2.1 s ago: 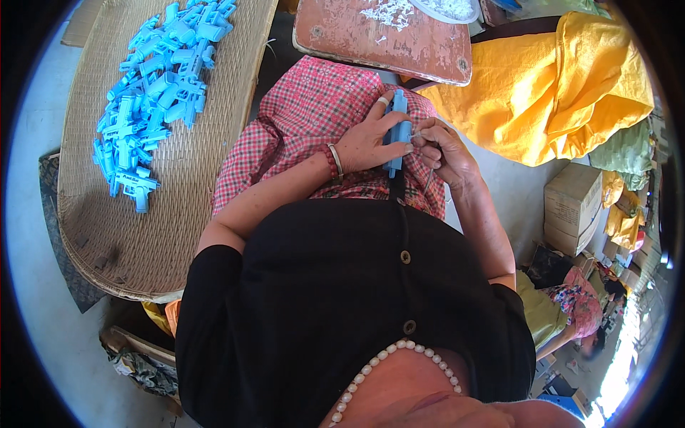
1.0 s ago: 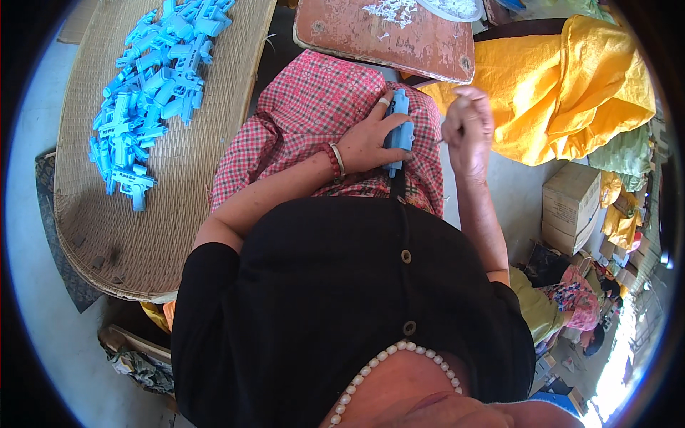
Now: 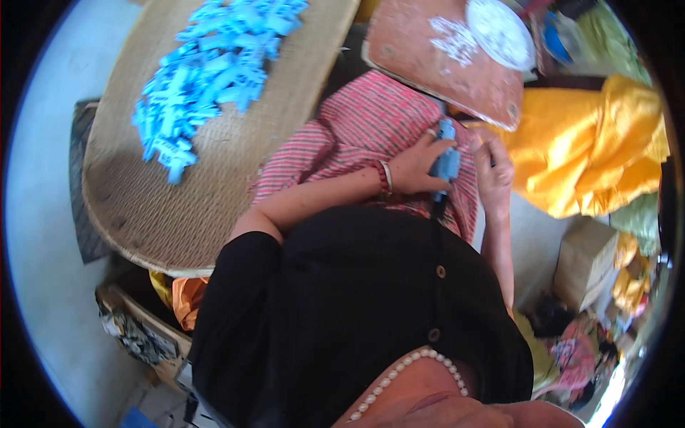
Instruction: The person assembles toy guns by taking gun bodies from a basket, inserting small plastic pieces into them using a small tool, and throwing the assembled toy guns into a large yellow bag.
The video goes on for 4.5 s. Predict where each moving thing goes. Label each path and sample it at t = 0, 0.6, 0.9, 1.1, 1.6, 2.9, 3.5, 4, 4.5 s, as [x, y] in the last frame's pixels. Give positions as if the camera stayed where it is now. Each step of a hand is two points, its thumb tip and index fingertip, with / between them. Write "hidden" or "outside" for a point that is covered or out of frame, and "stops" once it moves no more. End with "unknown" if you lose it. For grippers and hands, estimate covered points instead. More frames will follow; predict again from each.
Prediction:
blue toy gun: [446, 158] [598, 200] [642, 189] hidden hidden hidden hidden hidden hidden
blue toy gun: [251, 85] [249, 84] [249, 83] [254, 94] [249, 103] [363, 64] [452, 171] stops
small dark-handled metal tool: [488, 159] [555, 159] [578, 160] [590, 161] [442, 71] [506, 163] [484, 172] stops
left hand: [447, 183]/[451, 148] [254, 100]/[242, 79] [260, 107]/[262, 86] [263, 117]/[273, 105] [265, 118]/[276, 105] [356, 85]/[348, 44] [445, 182]/[453, 151] [448, 181]/[455, 153] [453, 175]/[456, 158]
right hand: [473, 143]/[475, 125] [601, 223]/[608, 220] [647, 202]/[651, 209] [604, 137]/[606, 129] [437, 70]/[440, 64] [493, 146]/[496, 141] [463, 167]/[465, 161] stops

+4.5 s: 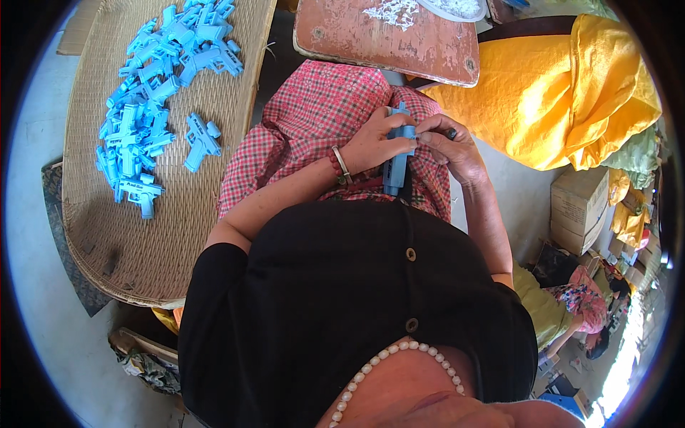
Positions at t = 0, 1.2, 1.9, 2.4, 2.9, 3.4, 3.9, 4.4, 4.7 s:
blue toy gun: [399, 147] [402, 147] [399, 141] [569, 128] hidden hidden hidden hidden hidden
blue toy gun: [200, 140] [200, 140] [200, 140] [200, 134] [205, 98] [391, 113] [402, 122] [405, 129] [406, 128]
small dark-handled metal tool: [448, 137] [449, 138] [462, 125] [436, 81] [417, 53] [403, 35] [456, 87] [445, 146] [448, 137]
left hand: [412, 148]/[413, 129] [415, 162]/[414, 123] [393, 146]/[390, 107] [213, 144]/[199, 125] [222, 104]/[200, 87] [394, 153]/[397, 113] [411, 152]/[409, 111] [414, 155]/[413, 116] [413, 152]/[414, 116]
right hand: [427, 137]/[422, 132] [478, 107]/[470, 94] [433, 109]/[426, 93] [583, 151]/[586, 140] [549, 60]/[547, 50] [398, 32]/[407, 31] [436, 63]/[431, 63] [429, 128]/[427, 127] [429, 127]/[426, 126]

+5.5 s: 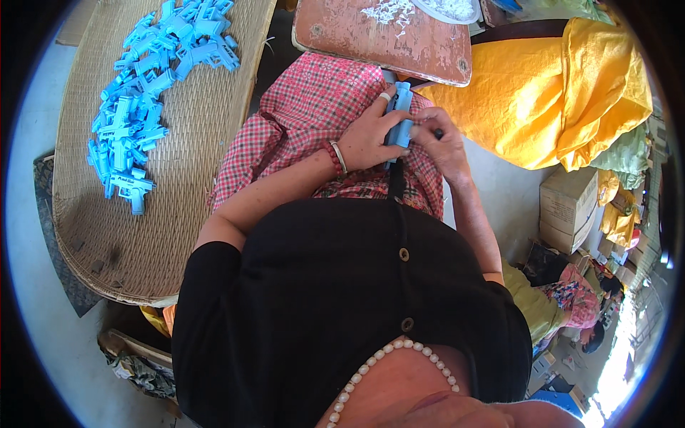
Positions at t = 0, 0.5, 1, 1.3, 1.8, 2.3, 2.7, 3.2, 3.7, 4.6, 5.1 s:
blue toy gun: [399, 122] [403, 120] [397, 121] [391, 121] [632, 185] hidden hidden hidden hidden hidden hidden
blue toy gun: [207, 55] [207, 55] [207, 55] [207, 55] [207, 55] [192, 61] [198, 59] [389, 119] [398, 137] [397, 133] [397, 129]
small dark-handled metal tool: [438, 135] [442, 125] [428, 124] hidden hidden hidden [401, 36] [456, 114] [441, 132] [452, 133] [431, 125]
left hand: [407, 151]/[410, 117] [411, 149]/[408, 111] [405, 147]/[403, 110] [369, 98]/[370, 74] [237, 49]/[229, 39] [215, 72]/[218, 65] [204, 74]/[198, 56] [383, 140]/[390, 103] [403, 151]/[409, 120] [407, 151]/[408, 112] [406, 152]/[406, 114]
right hand: [423, 126]/[425, 120] [468, 100]/[463, 93] [448, 101]/[442, 97] [405, 127]/[409, 103] [621, 203]/[626, 209] [499, 60]/[497, 50] [396, 33]/[405, 32] [434, 97]/[431, 94] [418, 127]/[414, 124] [485, 104]/[479, 91] [452, 100]/[444, 97]

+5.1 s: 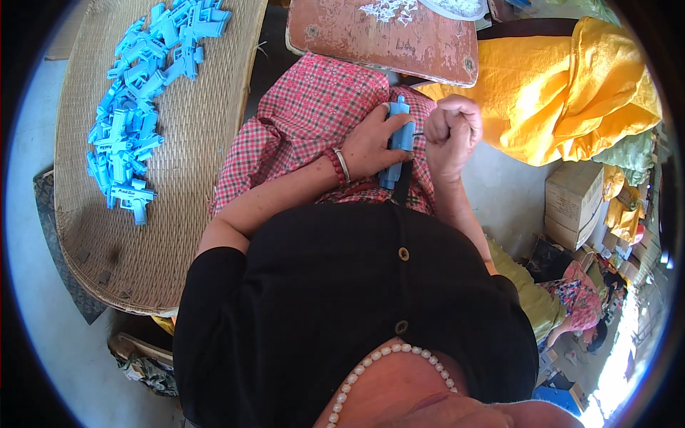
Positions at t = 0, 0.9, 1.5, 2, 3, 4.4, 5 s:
blue toy gun: [398, 139] [599, 152] hidden hidden hidden hidden hidden
blue toy gun: [183, 64] [183, 64] [183, 64] [208, 40] [208, 52] [398, 130] [400, 129]
small dark-handled metal tool: [433, 133] hidden hidden [384, 19] [380, 40] [440, 142] [434, 135]
left hand: [408, 157]/[408, 116] [211, 53]/[202, 37] [223, 37]/[218, 38] [211, 55]/[195, 35] [193, 52]/[189, 52] [404, 148]/[408, 120] [408, 156]/[412, 118]
right hand: [456, 105]/[448, 103] [605, 175]/[609, 170] [510, 59]/[511, 43] [378, 19]/[380, 9] [376, 40]/[378, 28] [416, 143]/[420, 136] [429, 125]/[428, 116]

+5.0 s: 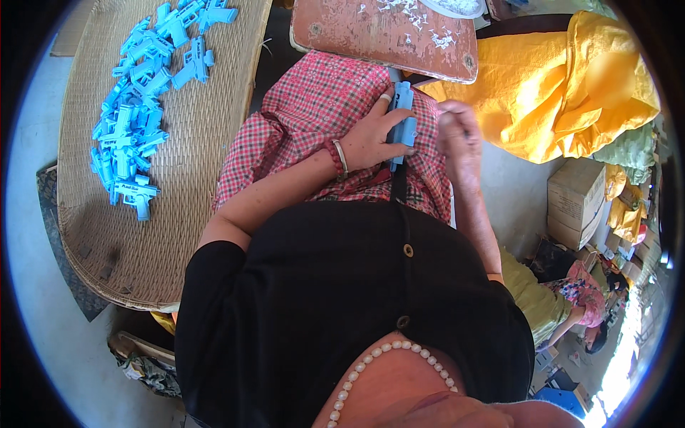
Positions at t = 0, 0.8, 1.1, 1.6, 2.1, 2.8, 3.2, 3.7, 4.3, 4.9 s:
blue toy gun: [402, 124] [400, 122] [401, 124] [573, 132] hidden hidden hidden hidden hidden hidden
blue toy gun: [121, 136] [121, 136] [121, 136] [121, 136] [157, 109] [383, 118] [394, 169] [413, 160] [415, 149] [407, 143]
small dark-handled metal tool: [436, 130] [427, 120] hidden hidden hidden hidden [440, 74] [456, 141] stops
left hand: [411, 152]/[415, 115] [411, 146]/[405, 105] [384, 121]/[385, 86] [148, 153]/[148, 134] [176, 122]/[163, 113] [353, 114]/[345, 74] [363, 156]/[383, 122] [416, 162]/[418, 122] [418, 157]/[417, 124] [416, 145]/[417, 125]
right hand: [431, 121]/[430, 111] [439, 87]/[431, 86] [411, 124]/[411, 103] [581, 158]/[590, 146] [591, 85]/[590, 75] [411, 51]/[417, 45] [429, 71]/[432, 67] [434, 138]/[429, 132] stops

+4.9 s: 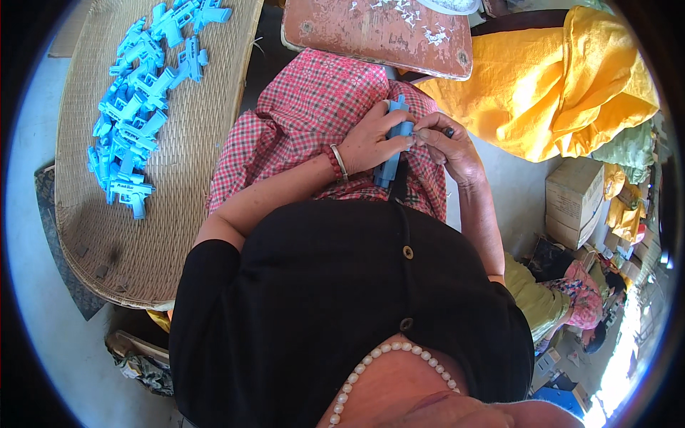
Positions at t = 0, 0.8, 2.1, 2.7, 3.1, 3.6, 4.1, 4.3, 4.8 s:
blue toy gun: [396, 139] [396, 135] [404, 134] [399, 92] [398, 91] [596, 190] hidden hidden hidden
blue toy gun: [156, 88] [156, 88] [156, 88] [156, 88] [147, 117] [211, 74] [325, 68] [379, 133] [373, 124]
small dark-handled metal tool: [446, 135] [443, 130] hidden hidden hidden hidden [575, 90] [465, 61] [424, 30]
pile of blue toy guns: [139, 92] [139, 92] [144, 104] [164, 101] [172, 80] [174, 54] [170, 58] stops
left hand: [409, 143]/[410, 123] [411, 154]/[407, 113] [109, 166]/[97, 189] [109, 158]/[106, 176] [136, 122]/[127, 125] [220, 91]/[211, 85] [299, 98]/[286, 76] [354, 158]/[349, 142] [371, 155]/[396, 138]
right hand: [424, 131]/[419, 127] [474, 102]/[468, 91] [441, 131]/[436, 106] [448, 95]/[447, 74] [444, 94]/[442, 72] [586, 197]/[600, 190] [573, 91]/[574, 81] [461, 55]/[459, 48] [408, 32]/[407, 26]

